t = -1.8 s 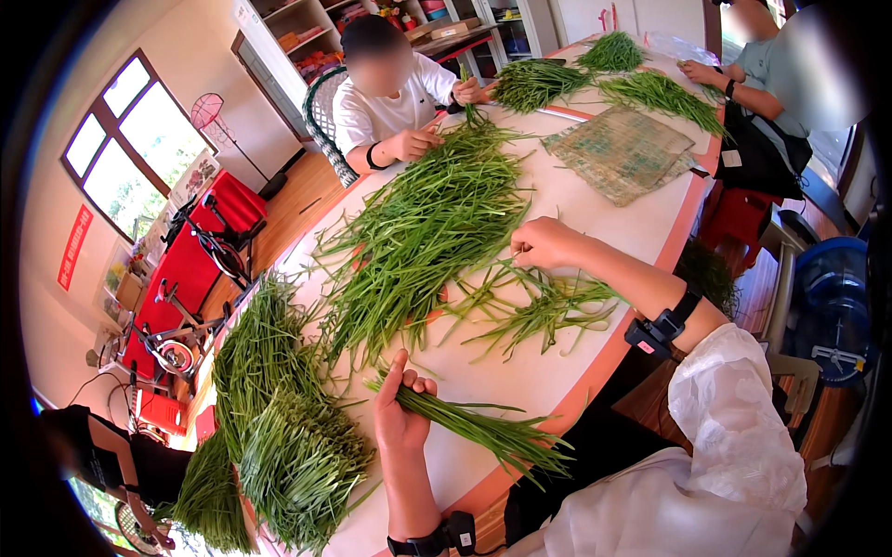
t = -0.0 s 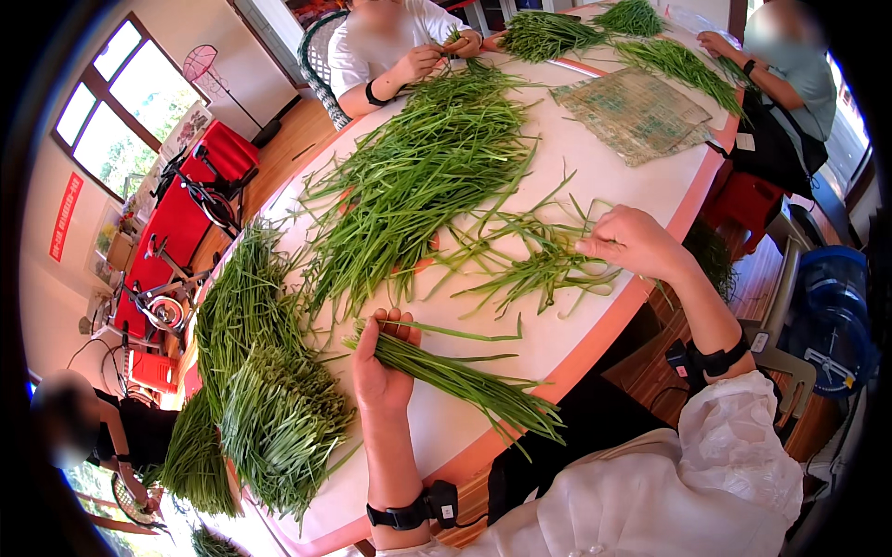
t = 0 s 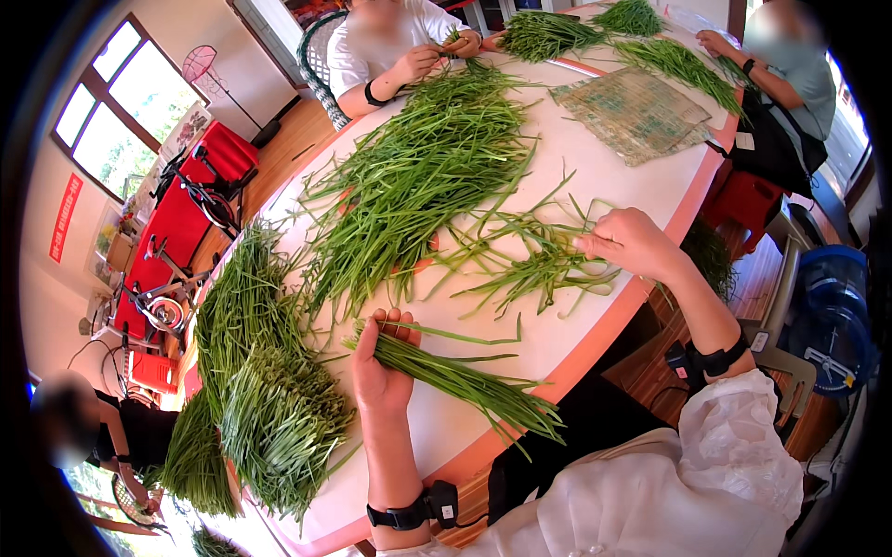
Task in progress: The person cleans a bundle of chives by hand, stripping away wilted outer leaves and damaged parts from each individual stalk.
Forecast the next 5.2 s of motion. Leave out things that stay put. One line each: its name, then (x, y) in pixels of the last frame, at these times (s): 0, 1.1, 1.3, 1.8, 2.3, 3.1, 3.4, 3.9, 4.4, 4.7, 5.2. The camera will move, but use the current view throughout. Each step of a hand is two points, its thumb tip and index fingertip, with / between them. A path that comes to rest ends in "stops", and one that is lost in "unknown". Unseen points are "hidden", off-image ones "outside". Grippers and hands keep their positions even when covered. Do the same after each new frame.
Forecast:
right hand: (594, 252)/(592, 249) (582, 266)/(575, 259) (599, 242)/(598, 237) (585, 266)/(572, 263) (499, 275)/(501, 269) (536, 322)/(540, 332) (547, 266)/(550, 249) (548, 280)/(552, 272) (473, 259)/(486, 238) (477, 251)/(485, 242) (566, 243)/(570, 248)

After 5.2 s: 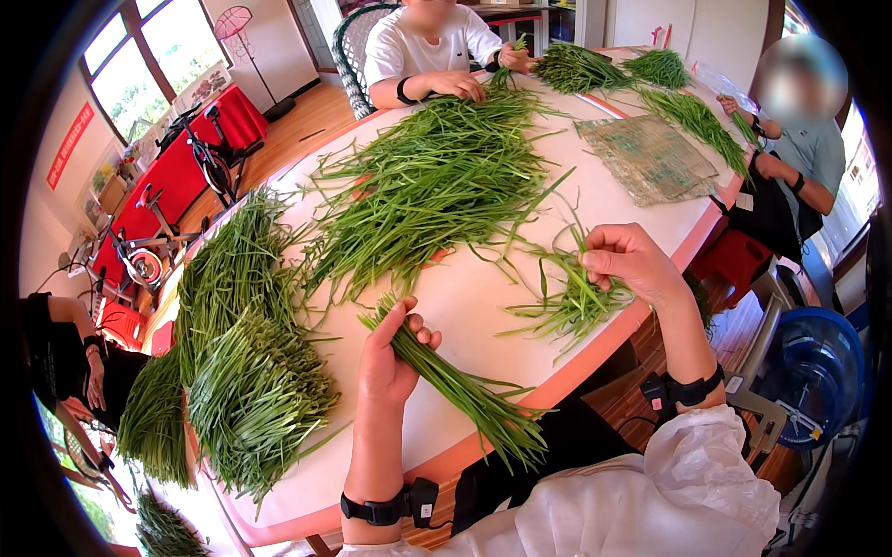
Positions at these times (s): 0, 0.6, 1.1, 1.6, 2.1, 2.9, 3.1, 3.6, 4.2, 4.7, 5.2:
bundle of cleaned chives: (453, 383) (455, 389) (466, 402) (467, 404) (466, 404) (456, 392) (452, 385) (440, 365) (325, 390) (124, 408) (192, 370)
left hand: (399, 305)/(410, 300) (407, 308)/(416, 301) (438, 315)/(459, 324) (447, 322)/(458, 331) (436, 320)/(452, 328) (414, 302)/(434, 308) (400, 296)/(419, 298) (366, 292)/(382, 288) (215, 327)/(229, 305) unknown
right hand: (581, 260)/(582, 266) (573, 235)/(565, 233) (467, 358)/(469, 344) (494, 310)/(495, 288) (515, 284)/(515, 267) (416, 285)/(406, 290) (421, 284)/(415, 287) (454, 371)/(453, 338) (513, 357)/(508, 353) (508, 369)/(509, 365) (508, 369)/(508, 365)

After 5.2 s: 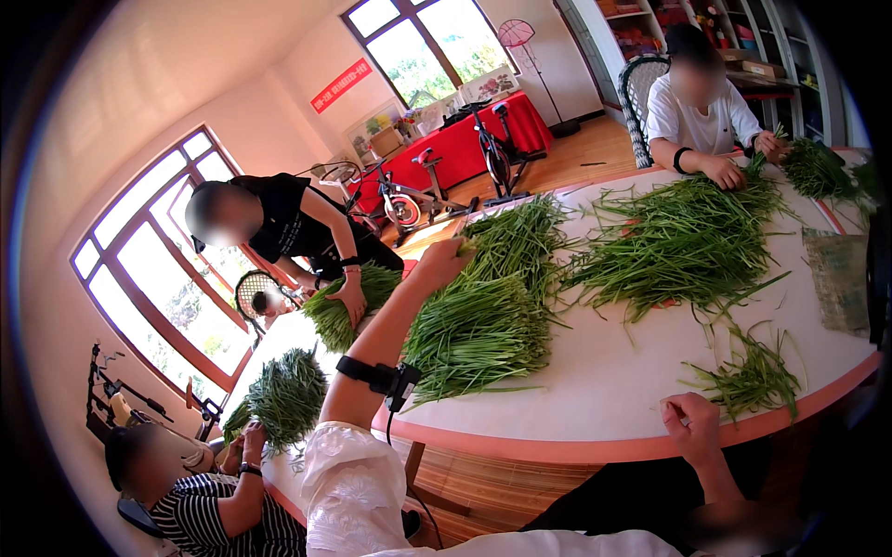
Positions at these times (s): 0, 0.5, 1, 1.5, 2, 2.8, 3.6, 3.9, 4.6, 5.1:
small heap of wilted chive scraps: (750, 379) (750, 379) (750, 379) (750, 379) (750, 379) (752, 379) (752, 389) (760, 404) (764, 452) hidden
left hand: (476, 251)/(461, 249) (488, 269)/(481, 269) (527, 305)/(519, 261) (534, 300)/(533, 295) (529, 304)/(527, 297) (711, 399)/(716, 364) (674, 354)/(677, 352) (650, 362)/(655, 360) (639, 371)/(645, 370) (693, 441)/(722, 415)
right hand: (668, 408)/(670, 405) (669, 409)/(671, 406) (670, 407)/(671, 406) (670, 408)/(671, 405) (663, 410)/(664, 405) (776, 360)/(793, 346) (717, 390)/(726, 371) (743, 404)/(747, 385) (774, 432)/(784, 424) (738, 439)/(748, 429)

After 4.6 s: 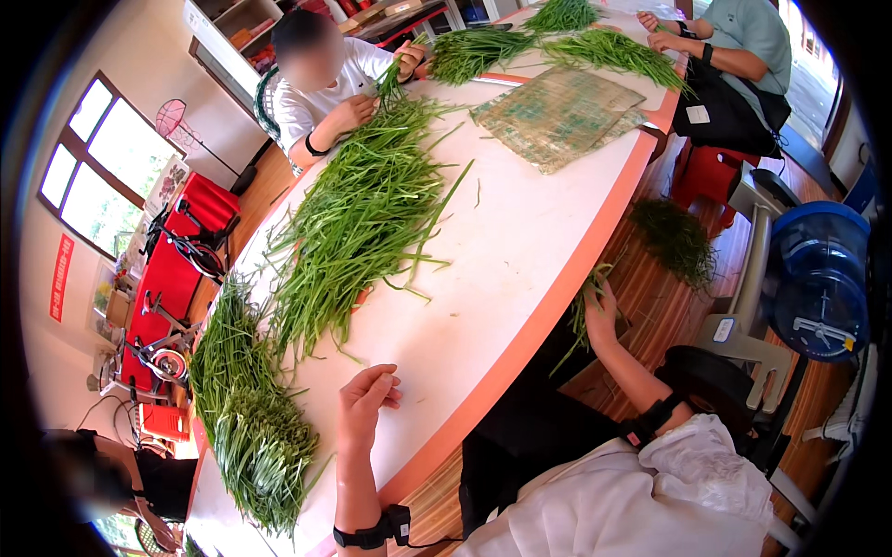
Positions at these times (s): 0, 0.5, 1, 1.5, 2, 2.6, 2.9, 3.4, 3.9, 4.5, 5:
handful of uncleaned chives: hidden hidden hidden hidden hidden hidden (343, 279) (344, 280) (312, 179) (379, 258) (396, 260)
left hand: (386, 377)/(393, 368) (448, 440)/(451, 398) (468, 490)/(468, 454) (393, 362)/(409, 351) (401, 365)/(418, 355) (399, 369)/(417, 361) (399, 370)/(417, 362) (400, 371)/(418, 363) (398, 370)/(417, 362) (394, 369)/(412, 361) (380, 372)/(396, 362)
right hand: (583, 284)/(589, 268) (556, 315)/(558, 298) (572, 322)/(582, 331) (370, 272)/(334, 252) (363, 277)/(332, 272) (325, 254)/(322, 234) (375, 278)/(331, 251) (366, 271)/(345, 261) (331, 175)/(315, 149) (404, 259)/(382, 236) (350, 283)/(348, 272)

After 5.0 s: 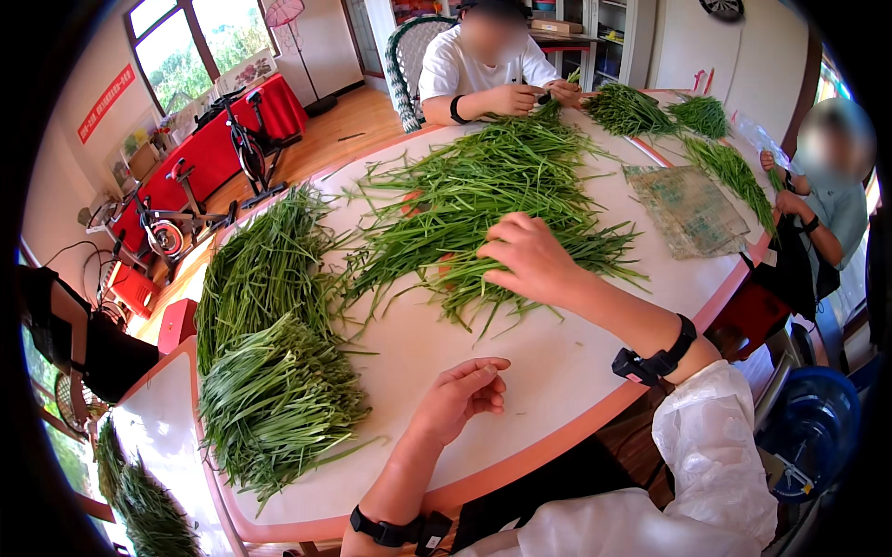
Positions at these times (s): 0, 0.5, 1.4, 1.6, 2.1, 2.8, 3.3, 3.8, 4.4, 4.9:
leafy chive stalk: hidden (516, 199) (512, 365) (506, 374) (514, 371) (506, 368) (510, 355) (497, 328) (489, 338) (469, 330)
left hand: (489, 370)/(504, 366) (488, 364)/(504, 361) (462, 348)/(471, 339) (462, 348)/(470, 345) (467, 347)/(479, 342) (467, 349)/(470, 349) (468, 348)/(469, 347) (425, 337)/(434, 337) (420, 335)/(427, 333) (385, 330)/(389, 330)
right hand: (492, 267)/(494, 255) (529, 183)/(515, 183) (487, 334)/(484, 334) (484, 348)/(480, 344) (498, 353)/(495, 368) (486, 347)/(484, 339) (479, 321)/(476, 325) (646, 259)/(629, 265) (674, 276)/(675, 264) (561, 325)/(567, 318)

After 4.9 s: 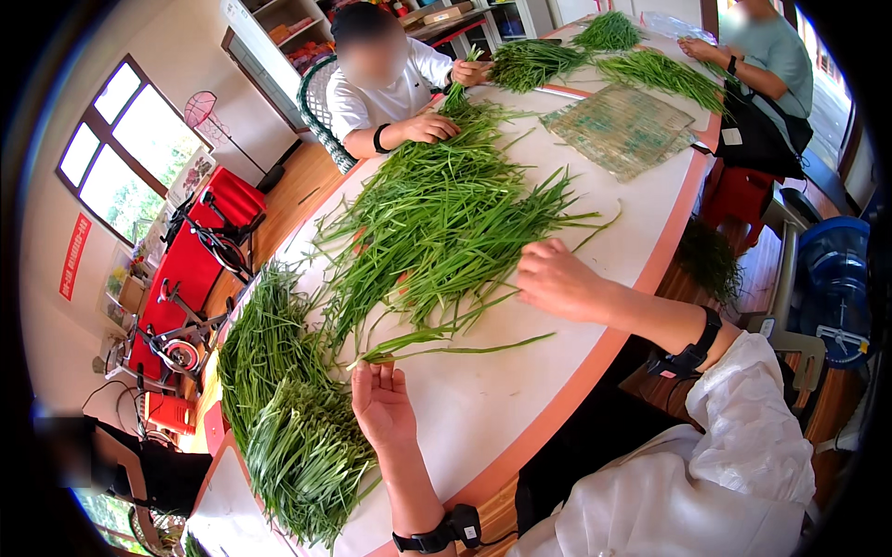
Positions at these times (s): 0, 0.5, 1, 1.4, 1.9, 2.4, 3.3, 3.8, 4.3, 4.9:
leafy chive stalk: (435, 338) (441, 347) (438, 348) (435, 343) (439, 353) (477, 361) (505, 361) (507, 374) (495, 382) (496, 385)
left hand: (361, 366)/(366, 365) (362, 369)/(366, 360) (348, 371)/(354, 365) (348, 372)/(352, 367) (358, 373)/(362, 366) (417, 361)/(419, 347) (415, 348)/(429, 344) (428, 349)/(435, 343) (425, 347)/(431, 336) (424, 346)/(431, 335)
right hand: (523, 299)/(527, 290) (549, 285)/(541, 274) (519, 331)/(508, 327) (531, 310)/(527, 309) (573, 259)/(569, 245) (532, 291)/(519, 266) (552, 270)/(555, 258) (594, 202)/(600, 200) (448, 289)/(449, 280) (437, 282)/(435, 277)

